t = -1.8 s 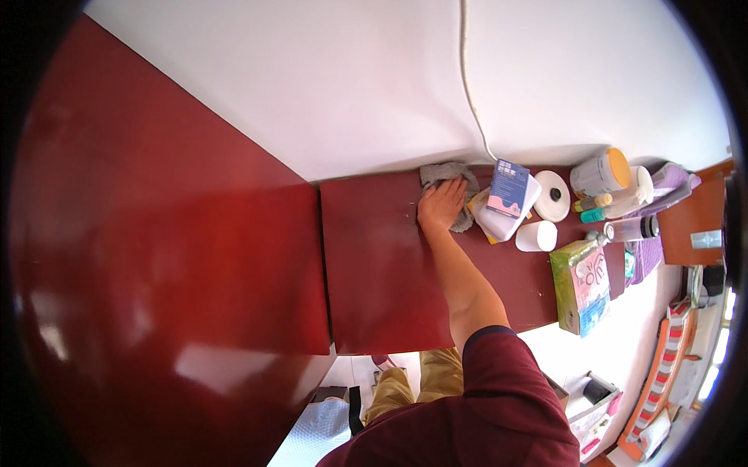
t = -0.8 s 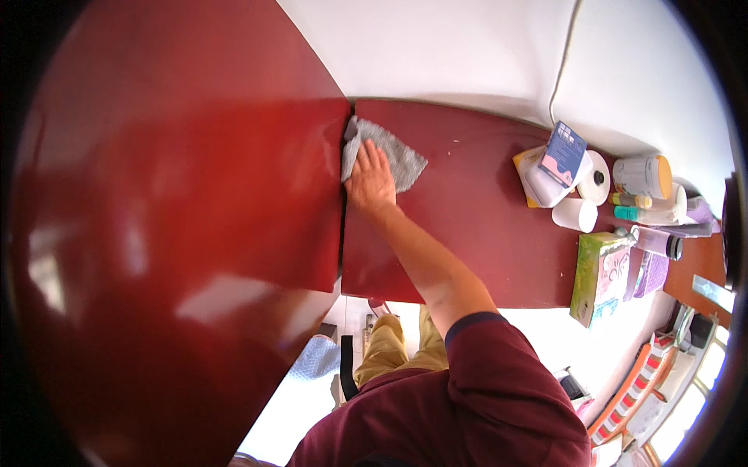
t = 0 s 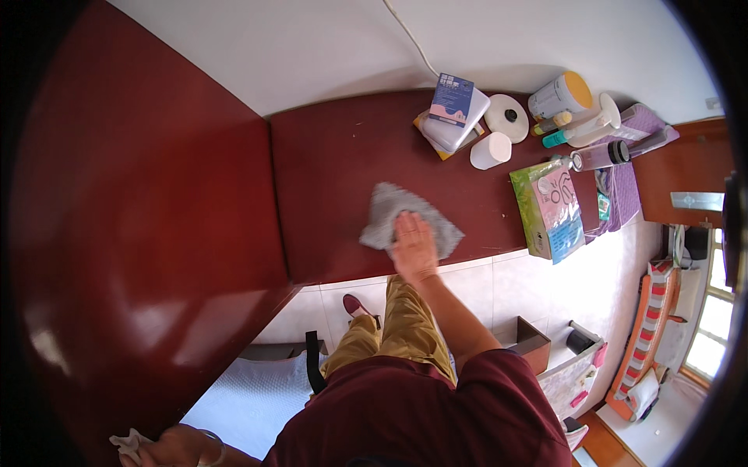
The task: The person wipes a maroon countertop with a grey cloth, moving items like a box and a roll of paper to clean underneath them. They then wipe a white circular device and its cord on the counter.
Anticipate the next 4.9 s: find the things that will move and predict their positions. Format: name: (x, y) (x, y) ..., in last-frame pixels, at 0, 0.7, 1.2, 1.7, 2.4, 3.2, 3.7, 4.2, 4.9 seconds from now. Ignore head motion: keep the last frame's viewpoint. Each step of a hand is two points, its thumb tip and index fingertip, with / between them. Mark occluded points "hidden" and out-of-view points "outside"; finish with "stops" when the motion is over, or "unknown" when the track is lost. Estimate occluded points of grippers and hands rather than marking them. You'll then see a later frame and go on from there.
grey cloth: (409, 222) (476, 213) (388, 185) (364, 125) (304, 179) (426, 195) (491, 199) (486, 198) (468, 196)
crumpled white tissue: (131, 444) (143, 444) hidden hidden hidden (138, 433) (231, 371) (347, 249) (400, 128)
flat yellow packet: (437, 138) (437, 138) (437, 138) (437, 138) (437, 138) (437, 138) (437, 138) (437, 138) (462, 140)
left hand: (143, 453)/(145, 449) (147, 449)/(147, 443) (141, 429)/(142, 424) (130, 399)/(134, 399) (141, 428)/(143, 428) (139, 427)/(142, 429) (241, 380)/(241, 383) (347, 216)/(341, 222) (430, 89)/(422, 116)
right hand: (397, 243)/(400, 218) (459, 213)/(480, 203) (373, 202)/(387, 178) (340, 131)/(351, 110) (287, 207)/(281, 181) (421, 218)/(419, 194) (476, 196)/(491, 183) (476, 198)/(484, 179) (449, 150)/(442, 155)

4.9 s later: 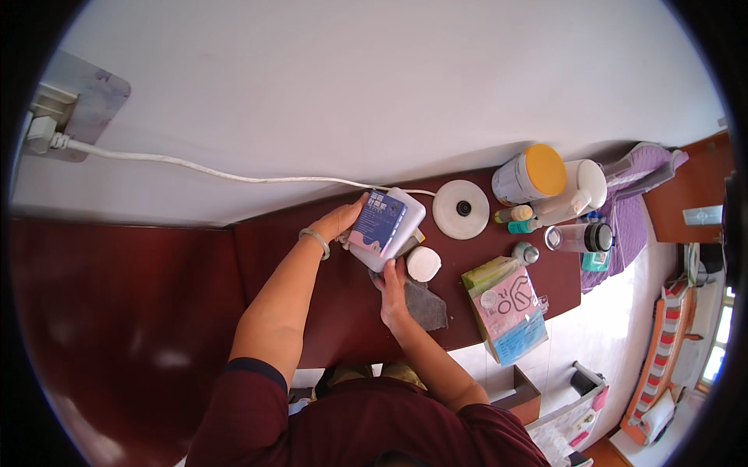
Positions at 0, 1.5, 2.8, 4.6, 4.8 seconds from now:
crumpled white tissue: (342, 239) hidden (262, 286) (273, 308) (267, 299)
small blue box: (378, 222) (235, 253) (230, 251) (229, 275) (225, 275)
flat white plastic case: (392, 231) (243, 248) (241, 245) (299, 259) (315, 263)
flat yellow packet: (411, 241) (253, 237) (243, 247) (185, 276) (185, 276)
left hand: (369, 194)/(370, 216) (229, 250)/(246, 245) (238, 272)/(248, 265) (255, 290)/(239, 287) (253, 285)/(229, 281)
right hand: (392, 259)/(395, 253) (259, 252)/(268, 248) (273, 256)/(275, 249) (321, 239)/(328, 229) (342, 246)/(347, 235)

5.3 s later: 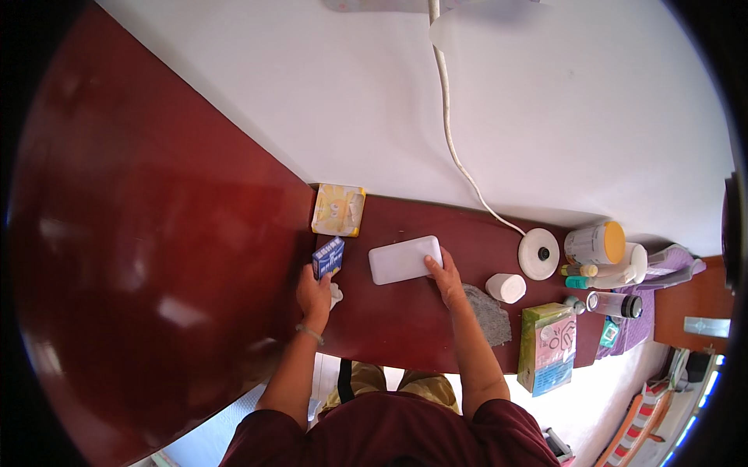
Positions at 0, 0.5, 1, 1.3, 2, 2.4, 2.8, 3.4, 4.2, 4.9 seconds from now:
crumpled white tissue: (335, 295) (339, 331) (338, 330) (343, 308) (336, 275) (349, 265) (349, 272) (343, 281) (335, 210) (339, 205)
small blue box: (328, 257) (325, 295) (322, 295) (327, 268) (322, 234) (354, 235) (356, 241) (347, 247) (322, 189) (325, 187)
flat white plastic case: (404, 260) (375, 220) (346, 197) (346, 198) (342, 203) (354, 199) (349, 198) (342, 199) (357, 200) (357, 200)
left hand: (329, 275)/(318, 270) (331, 309)/(323, 303) (331, 308)/(321, 299) (336, 283)/(334, 273) (327, 248)/(326, 236) (351, 248)/(346, 231) (354, 255)/(351, 237) (346, 260)/(341, 244) (328, 192)/(336, 193) (329, 189)/(339, 188)
right hand: (427, 256)/(434, 247) (403, 227)/(407, 220) (365, 199)/(381, 199) (370, 194)/(378, 198) (367, 203)/(370, 200) (379, 197)/(381, 197) (372, 198)/(374, 197) (378, 193)/(378, 195) (432, 272)/(422, 269) (451, 330)/(451, 321)

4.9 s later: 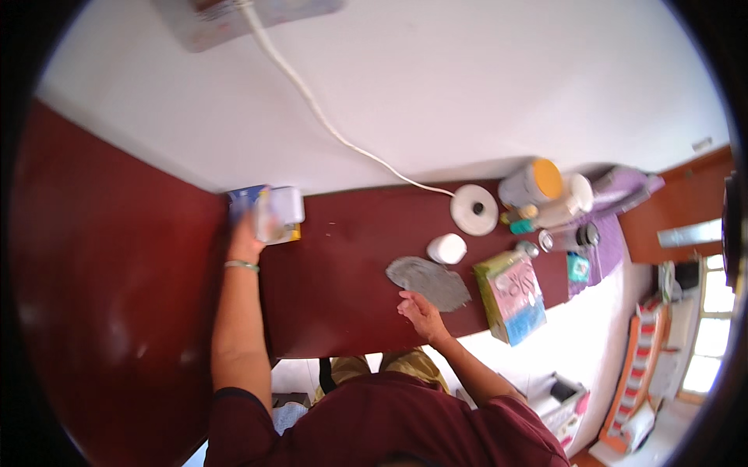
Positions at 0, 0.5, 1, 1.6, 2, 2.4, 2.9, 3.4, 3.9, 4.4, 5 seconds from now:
crumpled white tissue: (267, 216) (347, 278) (469, 332) (482, 328) (427, 345) (293, 335) (276, 321) (294, 353) (289, 346) stops
green pack topped with pink and blue packets: (511, 295) (511, 295) (505, 298) (503, 297) (458, 295) (296, 300) (278, 287) (272, 292) stops
left hand: (254, 204)/(263, 200) (347, 252)/(354, 254) (493, 306)/(468, 293) (498, 300)/(489, 285) (445, 305)/(438, 287) (285, 302)/(281, 293) (256, 300)/(248, 291) (271, 333)/(275, 334) (270, 327)/(276, 325) stops
right hand: (404, 305)/(401, 296) (552, 312)/(565, 316) (533, 304)/(530, 302) (519, 309)/(510, 303) (483, 311)/(474, 304) (328, 300)/(321, 296) (297, 291)/(297, 289) (293, 274)/(302, 274) (296, 279)/(303, 280) (288, 279)/(302, 278) (291, 275)/(301, 274)

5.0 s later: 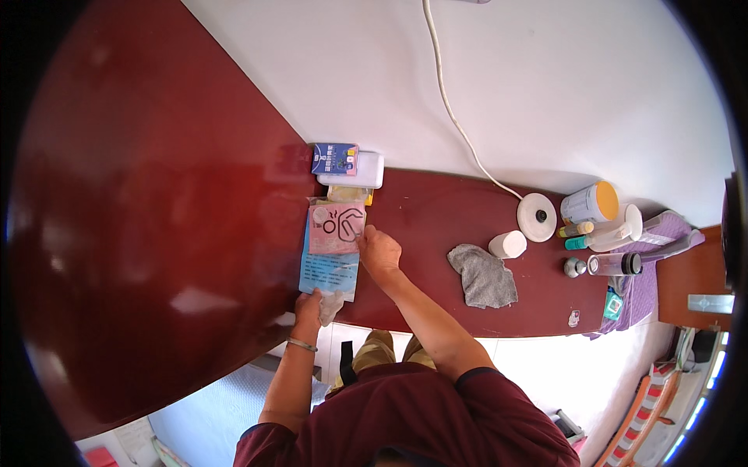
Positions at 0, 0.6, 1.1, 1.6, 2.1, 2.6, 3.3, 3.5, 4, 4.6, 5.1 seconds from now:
grey cloth: (484, 277) (484, 277) (476, 270) (421, 182) (449, 259) (535, 286) (535, 279) (528, 273) (508, 257) (453, 182) (404, 217)
crumpled white tissue: (331, 307) (330, 309) (343, 337) (351, 336) (346, 332) (367, 288) (406, 203) (405, 200) (402, 278) (397, 353) (388, 377)
white cylindrical container: (507, 245) (507, 245) (507, 245) (507, 245) (507, 245) (507, 245) (391, 175) (391, 172) stops
left hand: (318, 287)/(321, 286) (317, 287)/(322, 287) (332, 314)/(324, 316) (347, 317)/(335, 307) (343, 313)/(332, 310) (505, 268)/(497, 228) (398, 183)/(382, 157) (394, 180)/(381, 154) (401, 189)/(387, 166) (387, 336)/(376, 328) (376, 361)/(366, 354)
right hand: (358, 238)/(367, 239) (353, 241)/(365, 239) (454, 292)/(457, 270) (388, 197)/(391, 177) (420, 292)/(421, 270) (504, 302)/(513, 283) (499, 307)/(510, 288) unknown

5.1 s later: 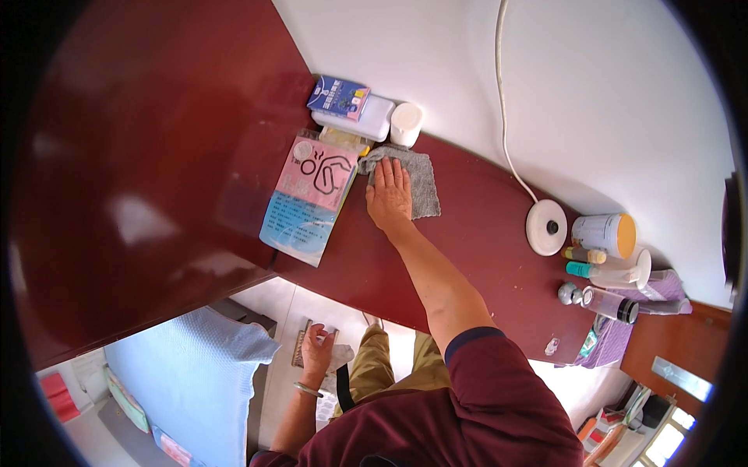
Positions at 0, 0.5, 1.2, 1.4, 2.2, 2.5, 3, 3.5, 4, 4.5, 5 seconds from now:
grey cloth: (401, 181) (376, 261) (515, 308) (535, 323) (546, 327) (496, 294) (439, 226) (509, 308) (511, 315) (513, 314) (526, 315)
crumpled white tissue: (340, 356) (327, 335) (433, 306) (472, 298) (434, 300) (438, 308) (437, 300) (508, 314) stops
round white kettle base with cord: (547, 226) (547, 226) (547, 226) (547, 226) (547, 226) (547, 226) (547, 226) (547, 226) (545, 224) (536, 223) (531, 224)
left hand: (331, 336)/(322, 327) (314, 309)/(319, 308) (411, 282)/(404, 271) (448, 285)/(446, 264) (408, 286)/(400, 269) (415, 297)/(410, 281) (407, 284)/(399, 276) (485, 275)/(478, 262) (542, 247)/(520, 207) (523, 248)/(507, 206) (503, 235)/(495, 204)
right hand: (369, 188)/(378, 165) (358, 298)/(356, 274) (503, 330)/(515, 313) (526, 337)/(541, 323) (537, 326)/(555, 317) (480, 317)/(493, 295) (426, 258)/(428, 232) (505, 331)/(509, 319) (505, 328)/(511, 317) (509, 327)/(515, 316) (537, 231)/(546, 222)

